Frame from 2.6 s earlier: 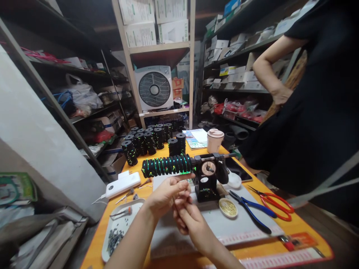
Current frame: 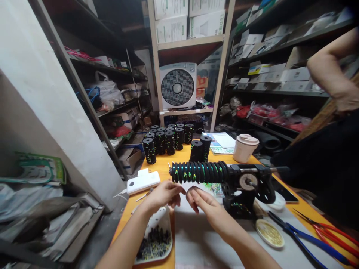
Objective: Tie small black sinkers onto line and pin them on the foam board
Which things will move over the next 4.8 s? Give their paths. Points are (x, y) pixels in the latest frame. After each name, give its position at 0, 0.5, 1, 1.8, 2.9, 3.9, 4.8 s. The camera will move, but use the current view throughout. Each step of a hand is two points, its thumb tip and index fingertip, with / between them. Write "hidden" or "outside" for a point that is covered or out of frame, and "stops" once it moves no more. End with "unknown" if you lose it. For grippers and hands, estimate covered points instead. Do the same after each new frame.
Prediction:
left hand: (184, 185)/(185, 192) (185, 206)/(185, 211) (181, 183)/(182, 186) (193, 186)/(202, 191) (206, 197)/(208, 211) (221, 227)/(220, 257) (211, 187)/(227, 190)
right hand: (191, 190)/(193, 205) (188, 194)/(188, 212) (184, 195)/(189, 210) (190, 202)/(196, 222) (215, 194)/(198, 189) (212, 206)/(190, 193) (205, 236)/(204, 258)

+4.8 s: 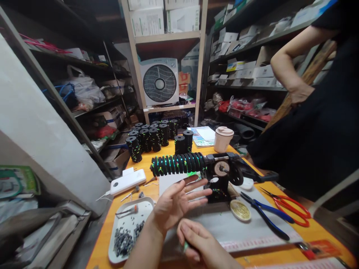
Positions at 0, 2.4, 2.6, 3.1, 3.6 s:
left hand: (187, 178)/(201, 179) (211, 252)/outside (209, 262)/outside (166, 200)/(174, 195) (189, 177)/(190, 180)
right hand: (181, 222)/(183, 242) (212, 209)/(205, 204) (190, 200)/(173, 193) (182, 207)/(178, 219) (180, 205)/(183, 224)

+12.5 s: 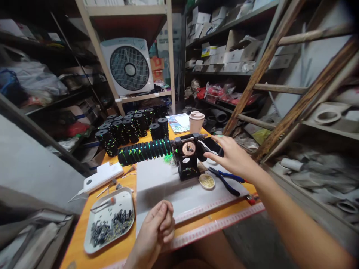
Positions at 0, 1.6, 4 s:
black winder crank handle: (219, 153) (215, 147) (209, 144)
left hand: (167, 203)/(171, 213) (168, 201)/(174, 213) (168, 194)/(172, 207)
right hand: (205, 154)/(208, 138) (210, 141)/(208, 143) (200, 148)/(206, 146)

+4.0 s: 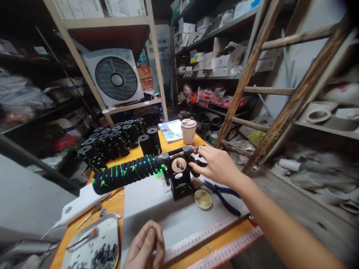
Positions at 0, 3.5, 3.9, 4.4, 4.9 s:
left hand: (154, 228)/(161, 244) outside outside (157, 268)/outside (154, 264)/outside
right hand: (191, 162)/(198, 159) (110, 169)/(128, 172) (105, 174)/(118, 168) (92, 178)/(103, 173) unknown

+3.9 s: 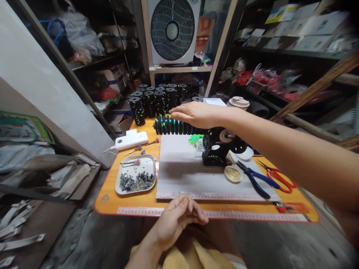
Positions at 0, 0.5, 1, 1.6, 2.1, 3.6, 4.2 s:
black ribbed foam spool with green pins: (178, 126) (180, 128) hidden hidden (183, 134) (185, 124) (180, 125)
left hand: (189, 196)/(190, 212) (192, 196)/(192, 210) (191, 194)/(191, 207) (187, 197)/(188, 210) (194, 200)/(194, 215) (202, 159)/(212, 162) (197, 163)/(196, 173)
right hand: (169, 117)/(170, 118) (157, 117)/(158, 119) unknown

